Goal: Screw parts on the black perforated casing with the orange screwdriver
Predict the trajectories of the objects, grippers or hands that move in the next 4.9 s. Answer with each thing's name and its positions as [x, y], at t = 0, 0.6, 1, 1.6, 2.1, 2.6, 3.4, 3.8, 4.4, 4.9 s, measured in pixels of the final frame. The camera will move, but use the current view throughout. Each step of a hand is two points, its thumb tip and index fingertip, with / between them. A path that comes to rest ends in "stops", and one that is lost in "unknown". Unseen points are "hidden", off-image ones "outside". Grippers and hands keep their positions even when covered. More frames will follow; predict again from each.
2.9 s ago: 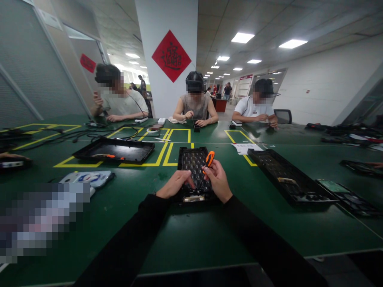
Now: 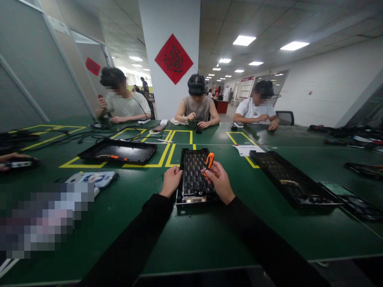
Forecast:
left hand: [180, 171]/[175, 176] [174, 170]/[173, 168] [171, 172]/[166, 157] [173, 164]/[173, 159] [175, 164]/[175, 161] [178, 165]/[180, 167] [181, 166]/[181, 168] [181, 166]/[182, 168] stops

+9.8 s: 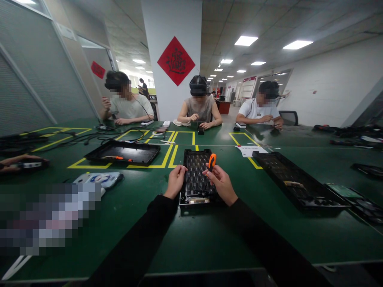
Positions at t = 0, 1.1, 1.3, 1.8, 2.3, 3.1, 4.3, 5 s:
left hand: [185, 168]/[187, 172] [186, 168]/[188, 172] [186, 168]/[188, 172] [186, 168]/[188, 171] [203, 192]/[206, 191] [204, 196]/[206, 195] stops

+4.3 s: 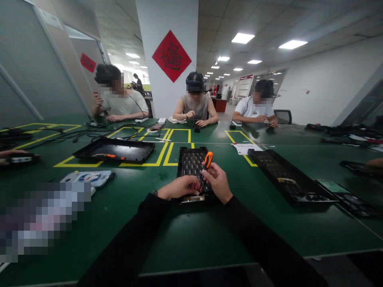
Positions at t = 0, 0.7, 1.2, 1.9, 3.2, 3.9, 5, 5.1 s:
left hand: [199, 194]/[199, 192] [200, 194]/[199, 192] [199, 194]/[200, 193] [199, 194]/[199, 191] [200, 194]/[199, 191] [200, 194]/[199, 190] [182, 164]/[182, 168] [180, 166]/[177, 169]

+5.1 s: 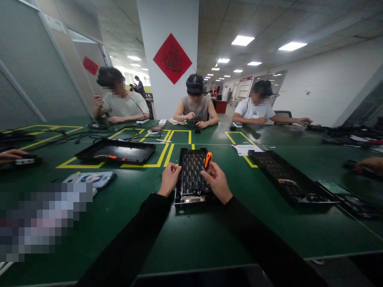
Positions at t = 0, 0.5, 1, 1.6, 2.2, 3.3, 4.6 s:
left hand: [181, 167]/[178, 170] [180, 170]/[176, 174] [179, 171]/[175, 174] [180, 171]/[175, 175] [180, 171]/[176, 175] [180, 171]/[176, 175] [189, 175]/[185, 177]

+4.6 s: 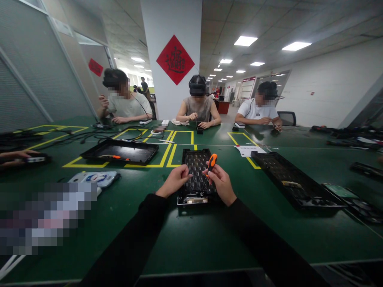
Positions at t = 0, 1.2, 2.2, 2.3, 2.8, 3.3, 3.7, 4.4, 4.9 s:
left hand: [191, 176]/[187, 178] [200, 196]/[203, 194] [201, 196]/[202, 192] [201, 196]/[202, 192] [200, 194]/[203, 191] [185, 170]/[177, 156] [186, 167]/[176, 153] [183, 166]/[179, 170] [183, 169]/[179, 170]

